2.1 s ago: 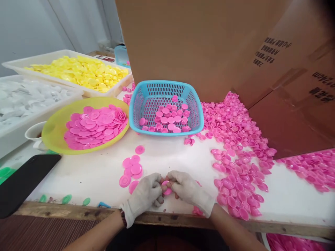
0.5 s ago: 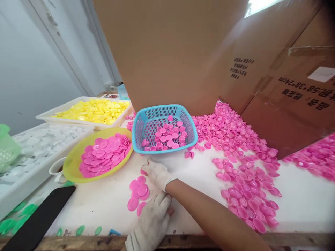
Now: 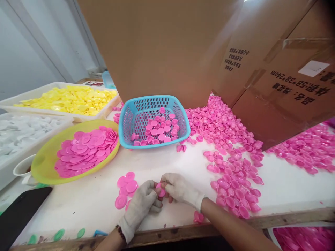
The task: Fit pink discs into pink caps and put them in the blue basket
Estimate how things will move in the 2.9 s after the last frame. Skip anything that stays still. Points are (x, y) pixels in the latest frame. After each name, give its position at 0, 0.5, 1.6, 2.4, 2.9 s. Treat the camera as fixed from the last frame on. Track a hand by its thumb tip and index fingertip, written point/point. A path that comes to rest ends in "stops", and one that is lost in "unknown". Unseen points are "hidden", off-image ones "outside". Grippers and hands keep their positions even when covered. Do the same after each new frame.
pink disc: (161, 190) (161, 189) (172, 145) hidden hidden
pink disc: (130, 176) (130, 176) (130, 176) (153, 191) (170, 203)
pink cap: (159, 187) (160, 186) (173, 148) hidden hidden
pink cap: hidden hidden hidden (169, 200) (171, 207)
left hand: (163, 187)/(160, 191) (168, 183)/(160, 188) (169, 191)/(170, 193) (162, 208)/(166, 197) (167, 196)/(165, 199)
right hand: (165, 185)/(162, 187) (163, 187)/(161, 186) (176, 162)/(176, 158) unknown

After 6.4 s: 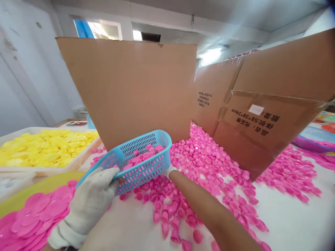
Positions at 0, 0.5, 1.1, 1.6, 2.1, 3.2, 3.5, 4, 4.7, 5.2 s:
blue plastic basket: (131, 164) (132, 171) (132, 187) (121, 209) (134, 201) (132, 198) (131, 189) (134, 192) (139, 192) (139, 192)
large plain cardboard sheet: (136, 91) (136, 91) (136, 91) (128, 85) (129, 86) (129, 86) (128, 86) (135, 93) (140, 133) (140, 133)
left hand: (119, 177)/(121, 175) (117, 206)/(126, 198) (119, 250)/(113, 229) (125, 105)/(111, 98) (150, 171)/(147, 149) (137, 154)/(133, 129) (132, 98)/(119, 88) (149, 143)/(146, 133) outside outside

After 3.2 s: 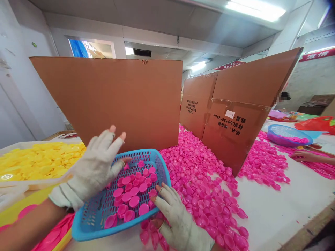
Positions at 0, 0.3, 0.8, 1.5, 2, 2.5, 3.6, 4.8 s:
blue plastic basket: (125, 194) (124, 188) (126, 190) (132, 187) stops
large plain cardboard sheet: (119, 103) (121, 101) (126, 106) (130, 137) stops
left hand: (129, 155)/(125, 135) (124, 111)/(114, 102) (141, 147)/(138, 139) outside outside outside outside outside
right hand: (159, 220)/(151, 199) (169, 221)/(160, 197) (177, 219)/(169, 199) (187, 216)/(179, 203) outside/(164, 245) outside outside outside

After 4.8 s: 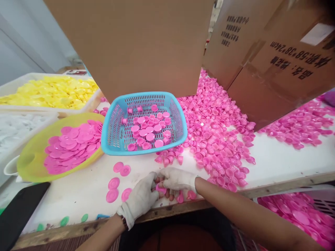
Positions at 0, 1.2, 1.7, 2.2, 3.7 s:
pink disc: (127, 195) (169, 189) (170, 189) (170, 188) hidden
pink disc: (125, 170) (125, 170) (125, 170) (125, 170) (171, 187)
left hand: (158, 192)/(160, 184) (168, 185)/(165, 182) (171, 187)/(169, 189) (168, 190)/(169, 188) (161, 186)/(165, 183)
right hand: (160, 188)/(157, 187) (171, 185)/(171, 189) (170, 187)/(169, 185) (169, 187)/(170, 187) (172, 183)/(169, 182)

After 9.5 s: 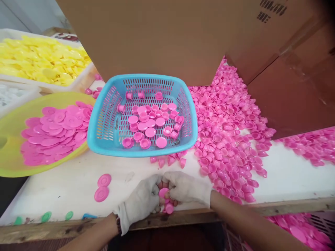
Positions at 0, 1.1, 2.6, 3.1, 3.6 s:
pink disc: (104, 181) (110, 177) hidden hidden hidden
left hand: (172, 199)/(170, 195) (109, 179)/(105, 180) unknown
right hand: (168, 199)/(164, 193) (174, 211)/(167, 212) unknown

